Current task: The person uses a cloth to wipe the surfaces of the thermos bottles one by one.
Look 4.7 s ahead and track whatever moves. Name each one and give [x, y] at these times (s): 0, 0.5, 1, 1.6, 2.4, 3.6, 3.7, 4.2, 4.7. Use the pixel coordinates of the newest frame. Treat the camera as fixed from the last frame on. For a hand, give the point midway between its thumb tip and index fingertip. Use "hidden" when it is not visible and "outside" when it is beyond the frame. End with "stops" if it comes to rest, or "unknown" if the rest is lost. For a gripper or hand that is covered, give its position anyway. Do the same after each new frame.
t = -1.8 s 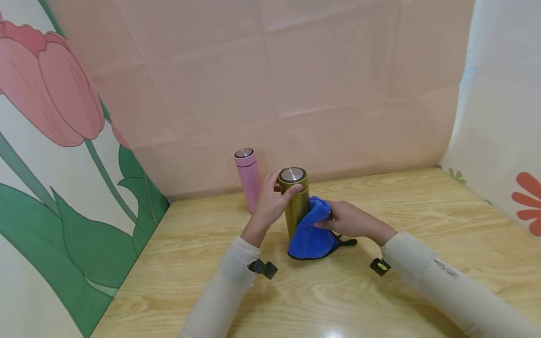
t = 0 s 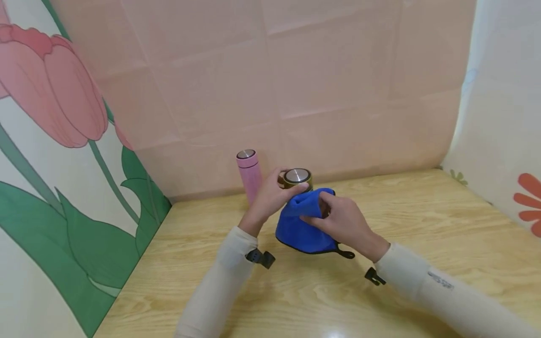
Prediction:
blue cleaning cloth: [303, 225] [304, 239] [303, 241] [306, 239] [304, 227] [301, 236] [301, 236] [300, 239] [300, 228]
gold thermos bottle: [298, 184] [303, 198] [302, 200] [302, 195] [298, 181] [300, 197] [300, 198] [299, 199] [297, 184]
right hand: [326, 218] [329, 241] [329, 245] [328, 240] [327, 226] [324, 244] [324, 244] [327, 246] [329, 230]

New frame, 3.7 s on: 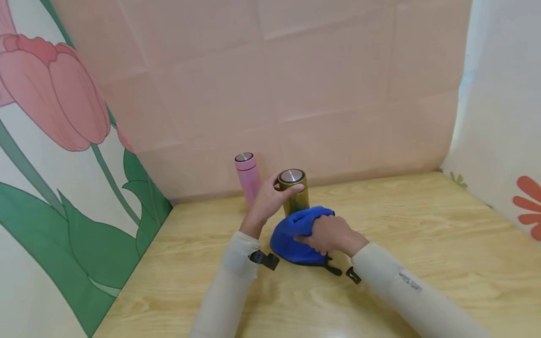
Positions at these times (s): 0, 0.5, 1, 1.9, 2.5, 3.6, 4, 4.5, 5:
blue cleaning cloth: [297, 238] [296, 241] [295, 230] [294, 230] [294, 225] [292, 237] [290, 228] [291, 228] [295, 225]
gold thermos bottle: [296, 200] [295, 202] [292, 186] [290, 185] [288, 184] [291, 195] [288, 186] stops
right hand: [320, 246] [323, 248] [324, 232] [320, 230] [319, 224] [316, 233] [316, 225] [317, 226] [322, 224]

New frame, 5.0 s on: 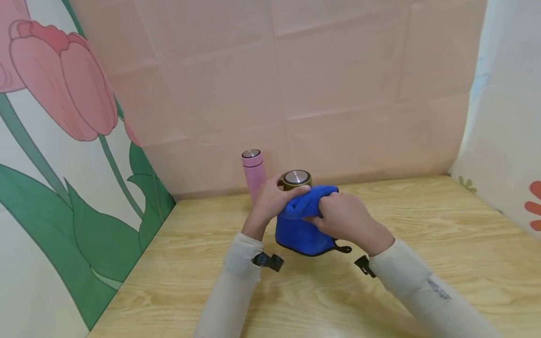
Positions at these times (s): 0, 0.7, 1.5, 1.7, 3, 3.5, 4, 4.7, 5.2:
blue cleaning cloth: [303, 223] [312, 206] [318, 188] [307, 183] [327, 190] [315, 192] [309, 185] [305, 182] [321, 180]
gold thermos bottle: [297, 182] [303, 241] [310, 221] stops
left hand: [315, 181] [314, 180] [325, 188] [320, 189] [326, 189] [322, 183] [322, 183] [325, 183] [323, 189]
right hand: [331, 223] [344, 204] [332, 171] [320, 176] [327, 172] [322, 173] [315, 181] [318, 182] [332, 173]

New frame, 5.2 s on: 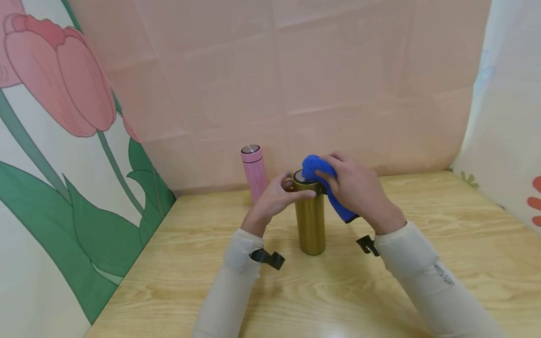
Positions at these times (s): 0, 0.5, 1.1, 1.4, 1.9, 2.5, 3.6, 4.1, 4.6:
blue cleaning cloth: [320, 177] [316, 172] [304, 177] [304, 177] [307, 175] [318, 172] [314, 174] [315, 172] [311, 176]
right hand: [331, 169] [333, 171] [323, 183] [321, 184] [326, 177] [333, 170] [329, 175] [331, 175] [326, 176]

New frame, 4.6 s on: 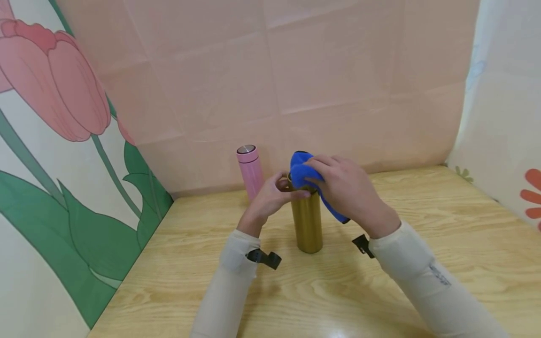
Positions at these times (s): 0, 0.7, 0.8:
blue cleaning cloth: [305, 175] [325, 185] [326, 184]
right hand: [321, 174] [329, 163] [331, 163]

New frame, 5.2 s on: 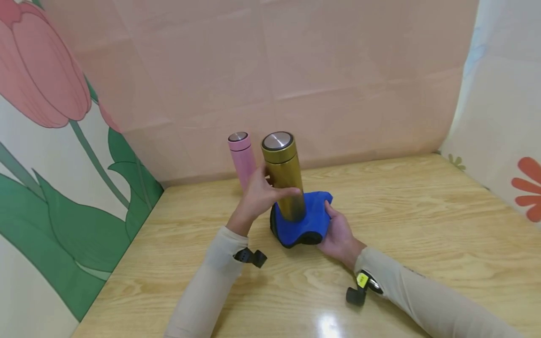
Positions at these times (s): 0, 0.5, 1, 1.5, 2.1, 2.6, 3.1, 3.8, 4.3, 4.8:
blue cleaning cloth: [304, 221] [291, 230] [293, 228] [307, 221] [308, 219] [292, 232] [292, 232] [306, 219] [331, 196] [336, 194]
gold thermos bottle: [286, 178] [282, 177] [284, 179] [286, 184] [288, 186] [286, 184] [287, 185] [287, 184] [286, 187] [292, 194]
left hand: [306, 176] [303, 173] [303, 176] [306, 181] [308, 180] [306, 179] [306, 180] [306, 180] [306, 182] [310, 188]
right hand: [330, 200] [321, 209] [323, 207] [332, 200] [335, 200] [319, 208] [318, 209] [332, 199] [361, 183] [367, 181]

